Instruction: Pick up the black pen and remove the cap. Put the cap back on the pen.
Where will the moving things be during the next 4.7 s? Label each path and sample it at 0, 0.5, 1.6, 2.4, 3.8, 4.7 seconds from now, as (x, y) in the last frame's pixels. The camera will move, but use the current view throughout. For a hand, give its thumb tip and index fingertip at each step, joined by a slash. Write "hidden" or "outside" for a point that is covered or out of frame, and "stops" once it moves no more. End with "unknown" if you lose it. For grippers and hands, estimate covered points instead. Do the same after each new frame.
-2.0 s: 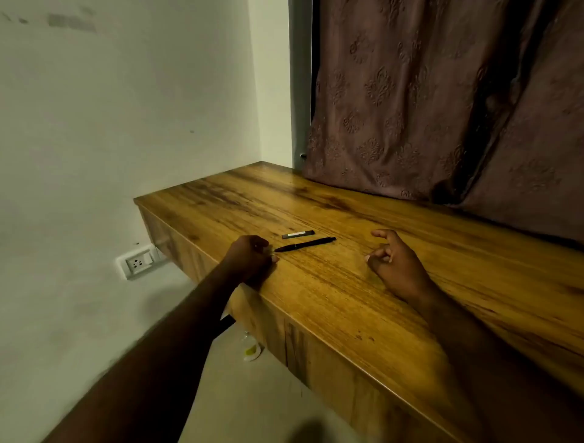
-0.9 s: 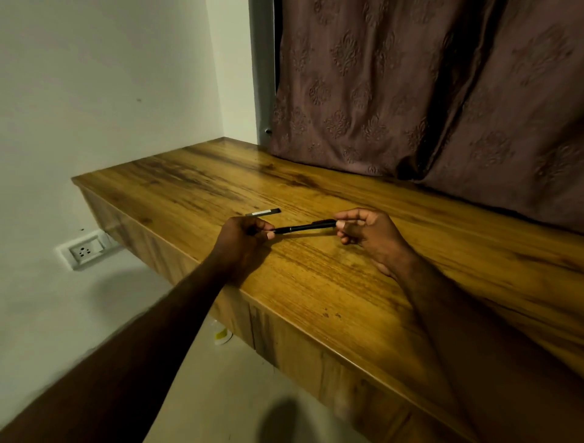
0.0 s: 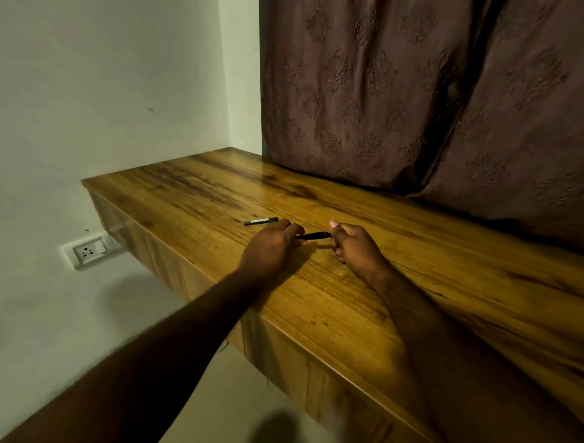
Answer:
left hand: (304, 240)/(301, 231) (306, 238)/(297, 240) (297, 250)/(299, 248) (297, 243)/(296, 243) (307, 239)/(303, 242) (304, 247)/(301, 244)
right hand: (330, 220)/(334, 244) (335, 234)/(331, 233) (349, 233)/(340, 223) (339, 230)/(347, 222) (336, 240)/(333, 243) (350, 239)/(347, 241)

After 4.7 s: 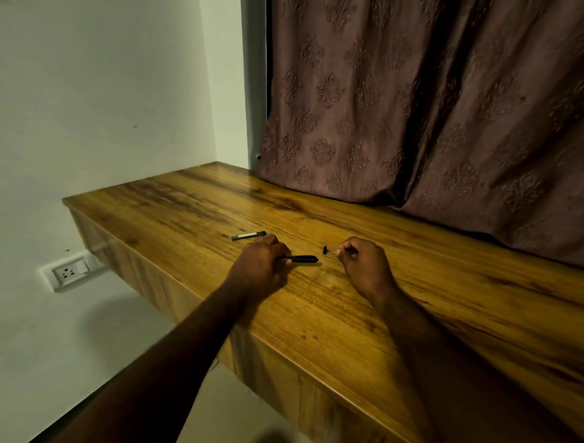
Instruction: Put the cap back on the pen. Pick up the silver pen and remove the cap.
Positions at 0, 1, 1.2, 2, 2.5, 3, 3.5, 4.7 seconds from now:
silver pencil lead case: (248, 236) (248, 236) (248, 236) (250, 236) (245, 223) (303, 264) (304, 271) (304, 270)
black lead case cap: (263, 233) (263, 233) (263, 233) (263, 233) (254, 217) (318, 260) (319, 265) hidden
left hand: (292, 261)/(289, 258) (288, 267)/(288, 265) (289, 268)/(291, 263) (244, 238)/(235, 228) (238, 231)/(236, 231) (304, 264)/(293, 267) (306, 276)/(306, 264) (304, 274)/(301, 267)
right hand: (337, 250)/(335, 253) (342, 255)/(340, 256) (342, 255)/(341, 253) (303, 261)/(303, 252) (310, 250)/(312, 262) (321, 249)/(316, 262) (321, 258)/(321, 267) (340, 264)/(340, 267)

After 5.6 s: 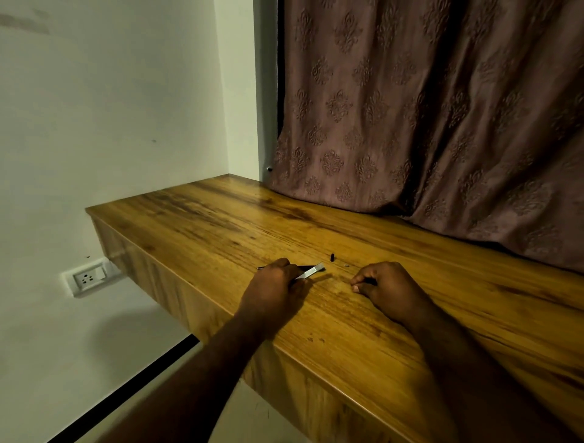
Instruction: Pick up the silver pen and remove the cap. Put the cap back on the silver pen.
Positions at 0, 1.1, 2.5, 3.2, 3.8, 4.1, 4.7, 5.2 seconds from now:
left hand: (310, 275)/(312, 264) (305, 278)/(311, 266) (293, 271)/(298, 257) (291, 268)/(300, 252) (295, 267)/(302, 251) (297, 262)/(298, 235) (290, 269)/(303, 247) (306, 269)/(307, 238)
right hand: (353, 286)/(348, 284) (330, 271)/(327, 271) (322, 270)/(318, 271) (322, 269)/(316, 271) (325, 267)/(319, 269) stops

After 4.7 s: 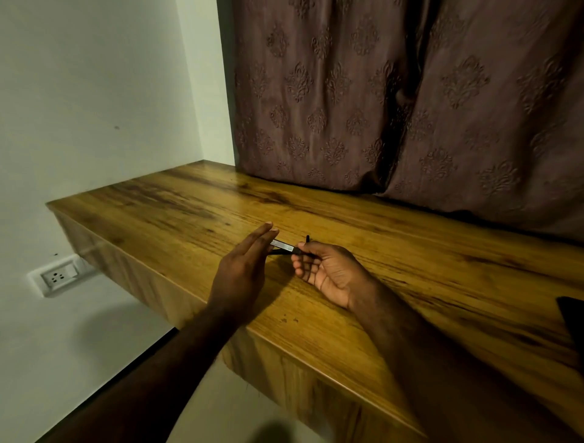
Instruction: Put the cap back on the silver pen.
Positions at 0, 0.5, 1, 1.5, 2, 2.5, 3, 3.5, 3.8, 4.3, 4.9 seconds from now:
thin pencil lead: hidden hidden hidden hidden hidden hidden hidden (306, 254) (309, 251) (314, 243) (321, 234)
left hand: (263, 252)/(274, 229) (279, 252)/(277, 220) (289, 260)/(283, 247) (288, 269)/(280, 241) (270, 252)/(277, 223) (273, 260)/(269, 210) (287, 259)/(285, 247) (290, 256)/(285, 256) (287, 254)/(283, 255) (285, 251)/(282, 253) (277, 244)/(275, 239)
right hand: (297, 246)/(291, 249) (299, 246)/(293, 250) (306, 237)/(292, 251) (305, 242)/(293, 251) (296, 248)/(288, 250) (300, 247)/(292, 246) (299, 252)/(291, 255) (316, 231)/(293, 252) (313, 233)/(297, 249) (301, 249)/(297, 252) (332, 224)/(328, 242)

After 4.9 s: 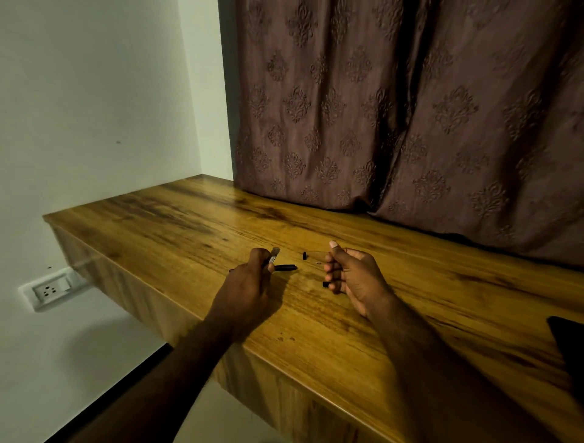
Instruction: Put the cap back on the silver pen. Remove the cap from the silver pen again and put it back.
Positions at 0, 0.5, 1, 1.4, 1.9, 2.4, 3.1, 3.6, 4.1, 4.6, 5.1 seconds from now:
silver pencil lead case: (272, 260) (270, 262) (268, 263) (270, 263) (271, 264) (270, 264) (270, 265) (276, 274) stops
black lead case cap: (326, 284) (326, 284) (326, 284) (326, 284) (326, 284) (326, 284) hidden hidden (294, 266) stops
thin pencil lead: (318, 252) (325, 258) (324, 260) (313, 259) (313, 259) (317, 263) (317, 264) hidden hidden hidden hidden
left hand: (274, 261)/(273, 257) (276, 264)/(274, 260) (274, 265)/(273, 261) (279, 263)/(276, 263) (276, 265)/(275, 263) (275, 266)/(274, 263) (280, 266)/(276, 265) (289, 272)/(283, 274) (288, 274)/(284, 273) (287, 275)/(288, 273) (282, 276)/(285, 272)
right hand: (329, 242)/(325, 260) (338, 254)/(334, 259) (333, 254)/(338, 263) (319, 260)/(327, 268) (319, 261)/(328, 267) (326, 254)/(332, 271) (317, 286)/(322, 286) (301, 262)/(297, 261) (299, 265)/(291, 258) (301, 267)/(290, 259) (301, 267)/(297, 265)

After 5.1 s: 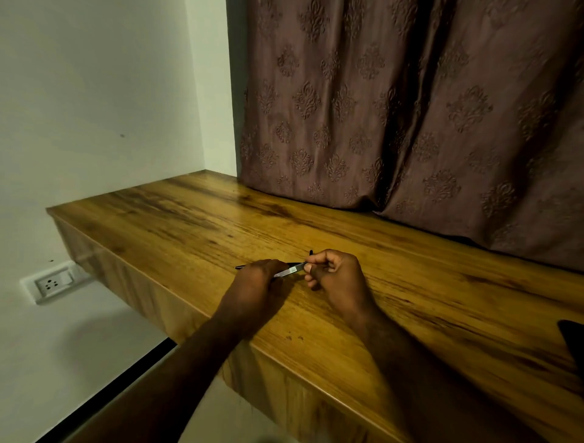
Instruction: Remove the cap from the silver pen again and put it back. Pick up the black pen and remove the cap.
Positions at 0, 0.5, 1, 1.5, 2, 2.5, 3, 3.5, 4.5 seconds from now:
black mechanical pencil: (270, 266) (270, 266) (270, 266) (270, 266) (270, 266) (270, 266) (272, 262) (267, 250) (266, 249)
silver pencil lead case: (287, 271) (264, 251) (245, 245) (243, 246) (243, 246) (243, 246) (243, 246) (243, 246) hidden
black lead case cap: (301, 266) (276, 246) (256, 244) (258, 244) (258, 244) (258, 244) (258, 244) hidden hidden
left hand: (291, 275)/(293, 270) (254, 259)/(261, 252) (238, 248)/(240, 249) (233, 241)/(234, 246) (281, 271)/(277, 257) (277, 269)/(275, 262) (276, 263)/(273, 265) (276, 255)/(266, 251) (270, 255)/(263, 248)
right hand: (309, 265)/(305, 263) (304, 265)/(300, 262) (304, 259)/(298, 261) (306, 257)/(302, 260) (332, 250)/(332, 255) (317, 251)/(329, 252) (330, 241)/(331, 250) (340, 245)/(340, 243) (348, 249)/(348, 243)

